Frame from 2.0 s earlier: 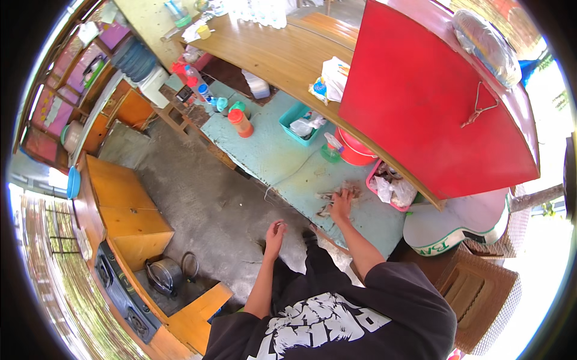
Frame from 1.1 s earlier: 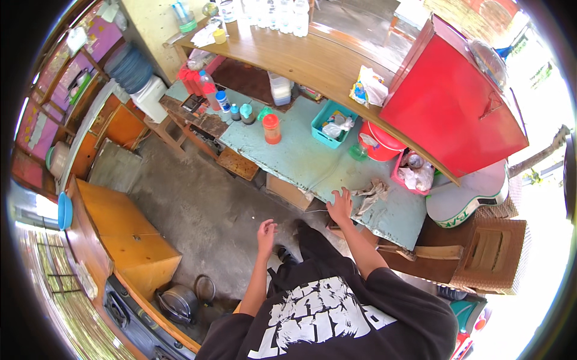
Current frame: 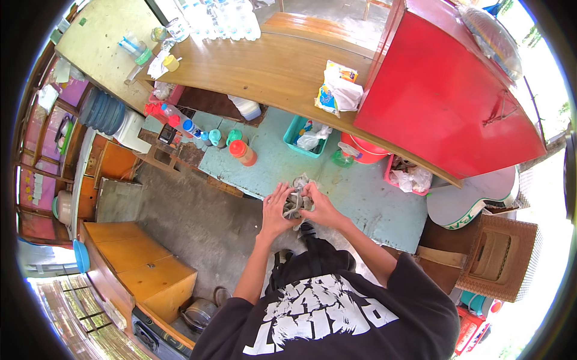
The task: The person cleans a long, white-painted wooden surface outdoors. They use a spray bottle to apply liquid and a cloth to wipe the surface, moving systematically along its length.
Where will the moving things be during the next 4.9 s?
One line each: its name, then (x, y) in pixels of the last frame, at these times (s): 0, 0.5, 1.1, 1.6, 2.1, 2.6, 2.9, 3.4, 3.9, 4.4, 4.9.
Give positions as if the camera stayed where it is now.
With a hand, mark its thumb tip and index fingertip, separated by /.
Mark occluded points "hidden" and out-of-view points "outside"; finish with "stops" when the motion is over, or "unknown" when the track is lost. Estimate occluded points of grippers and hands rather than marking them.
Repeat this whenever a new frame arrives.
grey cleaning cloth: (297, 199) (274, 205) (270, 210) (289, 223) (325, 285) (377, 327) (411, 349) (434, 347) (478, 334) (504, 289) (515, 250)
green spray bottle: (344, 156) (344, 156) (345, 161) (358, 218) (354, 306) (378, 347) outside outside (467, 342) (501, 294) (500, 281)
left hand: (300, 218)/(290, 187) (279, 215)/(267, 204) (276, 219)/(262, 209) (289, 228)/(279, 212) (322, 289)/(324, 269) (371, 333)/(376, 315) (401, 355)/(410, 342) (427, 347)/(437, 334) (468, 340)/(481, 324) (497, 293)/(505, 280) (511, 253)/(512, 244)
right hand: (299, 212)/(303, 190) (343, 161)/(357, 148) (345, 164)/(352, 162) (371, 207)/(372, 200) (377, 299)/(381, 291) (371, 345)/(395, 345) (404, 356)/outside (434, 359)/outside (474, 334)/(474, 336) (504, 289)/(505, 287) (506, 271)/(505, 273)

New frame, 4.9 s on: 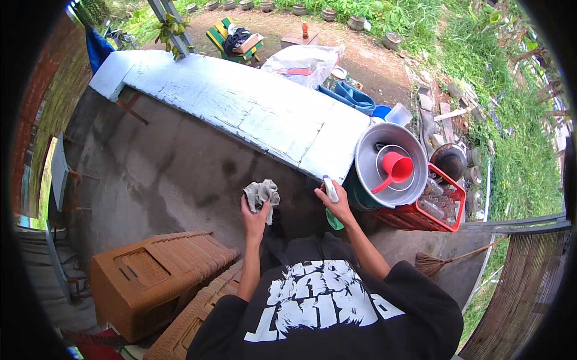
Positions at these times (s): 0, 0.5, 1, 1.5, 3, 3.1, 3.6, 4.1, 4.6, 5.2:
grey cleaning cloth: (261, 196) (268, 173) (283, 157) (278, 157) (223, 140) (223, 141) (222, 139) (213, 147) (226, 144) (222, 136)
green spray bottle: (333, 206) (335, 205) (340, 189) (339, 184) (257, 153) (257, 153) (254, 153) (245, 159) (281, 178) (256, 157)
left hand: (268, 201)/(255, 190) (272, 180)/(266, 167) (288, 163)/(280, 151) (283, 161)/(274, 150) (225, 145)/(221, 137) (225, 146)/(222, 137) (224, 143)/(221, 134) (215, 151)/(212, 143) (228, 148)/(226, 140) (224, 140)/(219, 131)
right hand: (317, 190)/(322, 187) (332, 184)/(335, 188) (333, 169)/(337, 174) (327, 166)/(331, 172) (255, 138)/(259, 143) (255, 138)/(259, 143) (250, 141)/(254, 144) (242, 150)/(247, 153) (292, 161)/(292, 168) (248, 144)/(255, 146)

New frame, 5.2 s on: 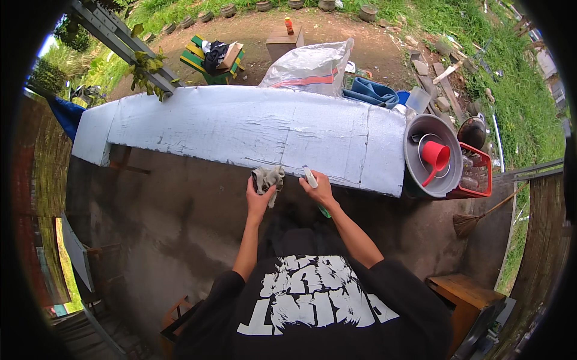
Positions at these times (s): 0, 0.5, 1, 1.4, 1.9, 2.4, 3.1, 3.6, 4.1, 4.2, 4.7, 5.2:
grey cleaning cloth: (268, 180) (234, 188) (218, 160) (202, 166) (203, 157) (212, 143) (346, 167) (370, 169) (371, 147) (368, 174) (387, 126) (374, 143)
green spray bottle: (317, 193) (296, 190) (255, 165) (234, 141) (230, 138) (223, 136) stops
left hand: (274, 185)/(261, 175) (240, 191)/(228, 185) (222, 164)/(213, 157) (207, 167)/(199, 163) (197, 157)/(200, 154) (215, 152)/(209, 138) (328, 167)/(338, 148) (338, 171)/(336, 160) (341, 166)/(337, 156) (339, 165)/(335, 156) (340, 166)/(336, 158) (335, 170)/(332, 161)
right hand: (300, 180)/(306, 179) (277, 176)/(285, 177) (244, 151)/(254, 152) (232, 138)/(244, 125) (232, 148)/(239, 133) (244, 143)/(260, 126) (342, 177)/(349, 157) (359, 181)/(370, 175) (365, 157)/(375, 149) (363, 184)/(372, 175) (383, 126)/(388, 115) (371, 146)/(371, 136)

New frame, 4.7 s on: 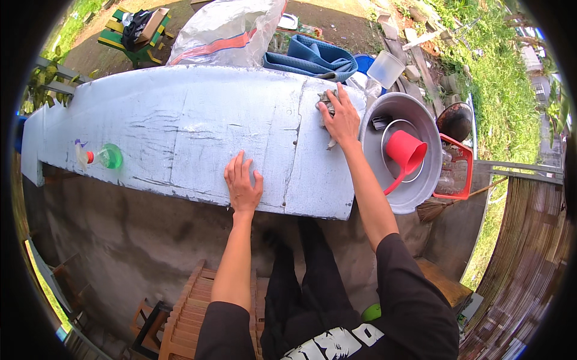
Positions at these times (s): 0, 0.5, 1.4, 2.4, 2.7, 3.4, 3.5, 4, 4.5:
grey cleaning cloth: (329, 108) (306, 136) (307, 130) (279, 112) (273, 127) (267, 149) (271, 198) (260, 112) (281, 73)
left hand: (255, 173)/(249, 161) (248, 179)/(243, 167) (248, 179)/(242, 167) (244, 180)/(238, 166) (244, 179)/(235, 165) stops
right hand: (322, 108)/(332, 91) (302, 140)/(303, 124) (302, 135)/(305, 119) (279, 119)/(275, 109) (269, 135)/(269, 121) (266, 154)/(269, 149) (271, 207)/(271, 200) (257, 116)/(256, 91) (275, 76)/(276, 64)

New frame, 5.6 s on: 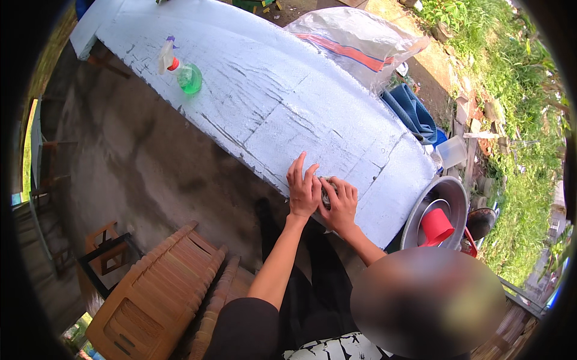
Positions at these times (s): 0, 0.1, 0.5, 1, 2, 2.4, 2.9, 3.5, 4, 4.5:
grey cleaning cloth: (327, 193) (325, 193) (319, 131) (362, 88) (268, 150) (318, 62) (277, 125) (239, 126) (200, 175) (248, 107)
left hand: (314, 178)/(316, 165) (296, 175)/(298, 163) (237, 125)/(237, 115) (238, 127)/(237, 117) (238, 129)/(236, 118) (237, 127)/(233, 118) (226, 130)/(216, 121) (192, 192)/(185, 187) (192, 193)/(186, 187) (207, 193)/(202, 186)
right hand: (320, 196)/(323, 180) (323, 198)/(317, 183) (314, 130)/(325, 117) (355, 87)/(363, 79) (262, 159)/(262, 148) (312, 58)/(316, 52) (274, 131)/(273, 124) (238, 135)/(234, 125) (200, 182)/(195, 176) (242, 108)/(247, 98)

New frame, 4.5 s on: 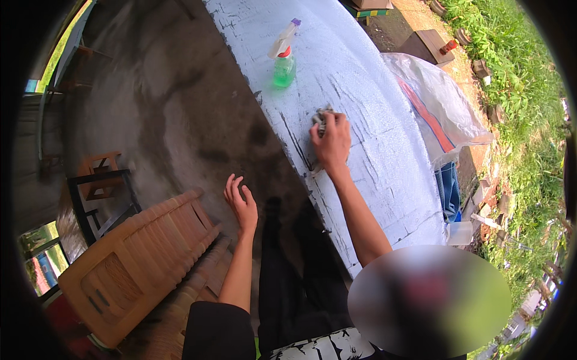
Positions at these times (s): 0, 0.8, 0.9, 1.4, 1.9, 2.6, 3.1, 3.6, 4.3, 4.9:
grey cleaning cloth: (323, 126) (327, 191) (329, 195) (365, 170) (403, 115) (365, 97) (395, 113) (380, 140) (404, 137) (345, 145)
left hand: (244, 187)/(241, 177) (325, 156)/(326, 143) (330, 156)/(331, 140) (329, 160)/(332, 145) (328, 160)/(333, 146) (326, 159)/(330, 144) (323, 157)/(323, 145) (320, 157)/(320, 144) (321, 155)/(322, 144) (265, 139)/(263, 138)
right hand: (317, 124)/(325, 117) (319, 207)/(325, 195) (324, 213)/(329, 198) (357, 179)/(366, 171) (397, 116)/(405, 112) (359, 101)/(368, 93) (389, 114)/(397, 109) (375, 142)/(381, 134) (397, 138)/(404, 132) (339, 143)/(350, 137)

